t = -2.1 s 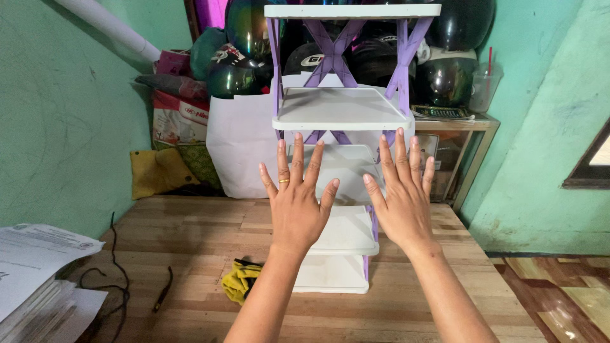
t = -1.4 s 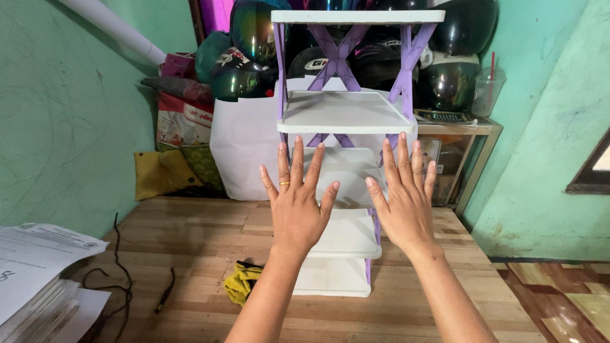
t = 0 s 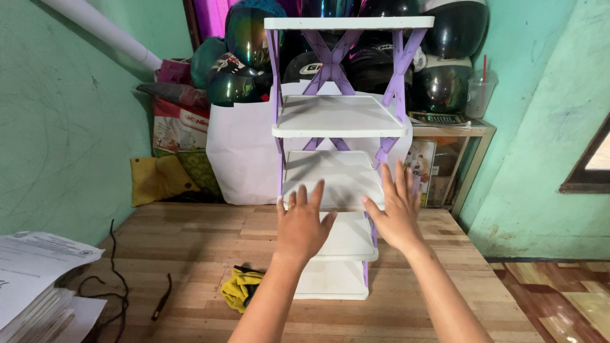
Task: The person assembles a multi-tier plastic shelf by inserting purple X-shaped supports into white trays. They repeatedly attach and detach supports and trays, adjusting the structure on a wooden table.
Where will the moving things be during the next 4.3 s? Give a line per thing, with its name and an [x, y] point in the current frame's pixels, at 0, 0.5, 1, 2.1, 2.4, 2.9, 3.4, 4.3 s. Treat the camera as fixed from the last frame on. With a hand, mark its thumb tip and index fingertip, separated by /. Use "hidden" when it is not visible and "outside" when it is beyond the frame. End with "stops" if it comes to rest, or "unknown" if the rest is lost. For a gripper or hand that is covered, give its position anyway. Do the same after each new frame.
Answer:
purple and white tiered shelf frame: [334, 183] [329, 181] [327, 184] [330, 187] [326, 187] [334, 191] [345, 195] [330, 238]
white plastic tray: [349, 23] [346, 23] [342, 23] [326, 24] [322, 19] [340, 22] [365, 18] [367, 12]
left hand: [334, 214]/[319, 180] [331, 237]/[322, 201] [326, 236]/[318, 201] [360, 235]/[353, 221] [348, 238]/[342, 218] [324, 245]/[328, 219] [318, 242]/[328, 228] [298, 180]/[290, 158]
right hand: [363, 198]/[385, 164] [374, 200]/[385, 187] [385, 202]/[378, 208] [386, 208]/[380, 206] [384, 205]/[384, 186] [358, 212]/[357, 201] [356, 210]/[361, 219] [393, 173]/[400, 150]

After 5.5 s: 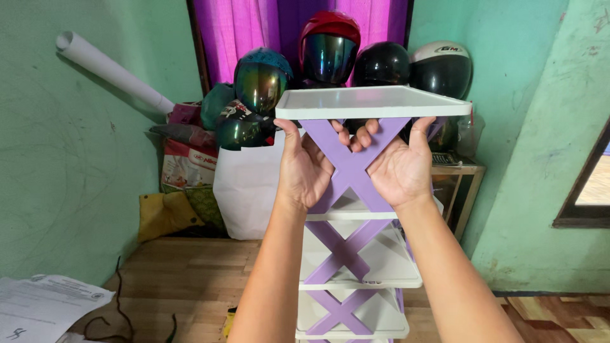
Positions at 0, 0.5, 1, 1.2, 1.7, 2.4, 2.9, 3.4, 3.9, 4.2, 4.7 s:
purple and white tiered shelf frame: [355, 250] [358, 249] [359, 249] [358, 247] [360, 249] [360, 247] [362, 249] [354, 254] [345, 257] [343, 258] [342, 250]
white plastic tray: [367, 101] [367, 100] [368, 100] [369, 93] [367, 99] [362, 98] [362, 100] [365, 101] [356, 104] [356, 106] [352, 102]
left hand: [272, 119]/[335, 127] [271, 113]/[334, 133] [266, 109]/[332, 139] [267, 105]/[331, 140] [284, 113]/[336, 132] [356, 201]/[321, 169] [323, 199]/[315, 172] [307, 193]/[300, 160] [384, 198]/[365, 169] [404, 216]/[393, 193] [373, 226]/[378, 203]
right hand: [437, 112]/[377, 131] [444, 107]/[380, 132] [442, 103]/[377, 139] [444, 102]/[378, 140] [437, 112]/[368, 130] [388, 220]/[392, 193] [406, 216]/[391, 197] [377, 221]/[374, 207] [370, 235]/[365, 221] [427, 176]/[423, 167] [415, 176]/[414, 174]

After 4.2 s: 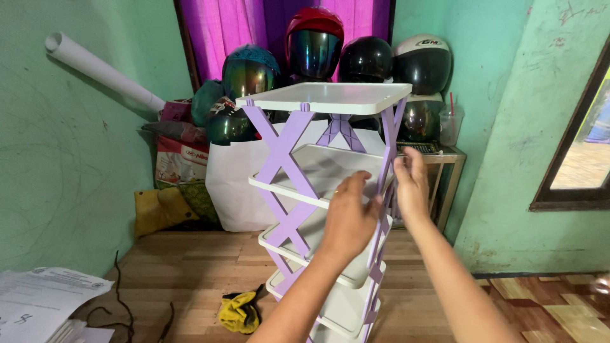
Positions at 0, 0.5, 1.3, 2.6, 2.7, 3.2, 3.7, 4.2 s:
left hand: [376, 197]/[367, 176] [349, 206]/[353, 186] [281, 199]/[297, 184] [262, 107]/[321, 113] [264, 107]/[321, 115] [259, 103]/[316, 120] [260, 103]/[313, 118] [259, 104]/[314, 125]
right hand: [401, 160]/[398, 152] [390, 160]/[390, 159] [347, 178]/[358, 181] [418, 100]/[357, 117] [418, 100]/[359, 118] [417, 99]/[359, 124] [416, 97]/[358, 129] [417, 100]/[361, 131]

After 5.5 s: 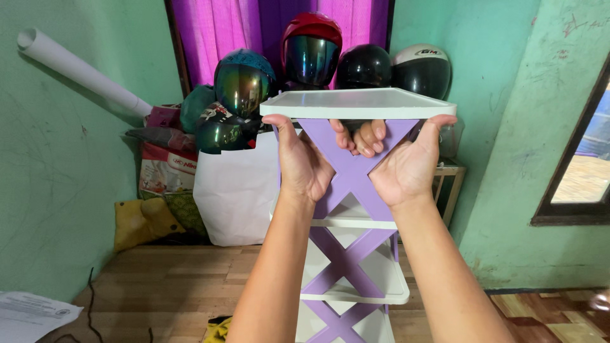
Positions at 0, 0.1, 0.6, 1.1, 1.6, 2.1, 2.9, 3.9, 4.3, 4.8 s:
left hand: [260, 114]/[334, 129] [260, 114]/[333, 128] [260, 111]/[335, 132] [258, 108]/[330, 130] [333, 111]/[332, 117] [333, 106]/[334, 124] [337, 102]/[338, 119] [347, 136]/[331, 136] [394, 182]/[325, 155] [352, 184]/[302, 149]
right hand: [460, 110]/[388, 139] [461, 107]/[389, 139] [460, 108]/[388, 142] [458, 109]/[386, 141] [380, 113]/[370, 119] [370, 109]/[371, 126] [411, 106]/[386, 115] [389, 158]/[375, 153] [396, 186]/[391, 185] [386, 197]/[384, 192]

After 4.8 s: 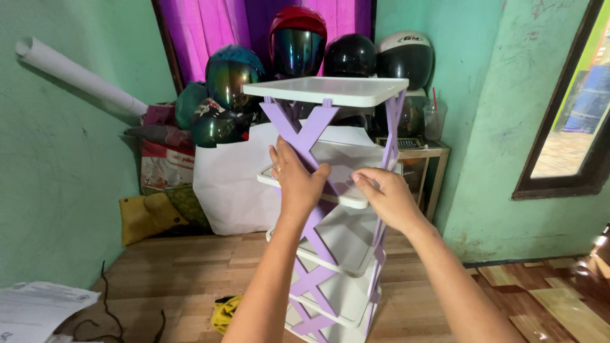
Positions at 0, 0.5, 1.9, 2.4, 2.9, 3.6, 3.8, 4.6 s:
white plastic tray: [329, 90] [330, 93] [318, 91] [320, 95] stops
left hand: [328, 167]/[281, 138] [291, 164]/[261, 132] [262, 117]/[321, 113] [261, 112]/[324, 122] [265, 110]/[322, 128] [263, 111]/[319, 130] stops
right hand: [357, 177]/[356, 172] [378, 163]/[395, 145] [423, 105]/[363, 117] [426, 99]/[371, 126] [425, 99]/[370, 131] stops

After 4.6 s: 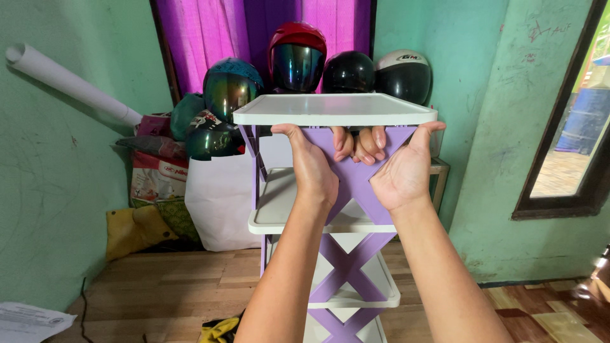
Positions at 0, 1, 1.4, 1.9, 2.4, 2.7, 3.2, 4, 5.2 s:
purple and white tiered shelf frame: [335, 267] [336, 267] [334, 266] [330, 263] [329, 263] [329, 266] [319, 282] [341, 274] [353, 279]
white plastic tray: [331, 108] [331, 106] [333, 104] [336, 104] [327, 74] [264, 77] [191, 133] [163, 218] [211, 336]
left hand: [269, 119]/[332, 147] [267, 117]/[330, 150] [272, 117]/[335, 142] [265, 88]/[294, 100] [251, 86]/[266, 82] [190, 119]/[200, 104] [121, 219]/[142, 205] [86, 282]/[100, 271] outside
right hand: [446, 110]/[386, 146] [451, 110]/[389, 146] [448, 109]/[387, 146] [401, 121]/[383, 143] [357, 154]/[370, 139] [332, 202]/[393, 159] [308, 250]/[336, 209] [324, 241]/[350, 213] outside

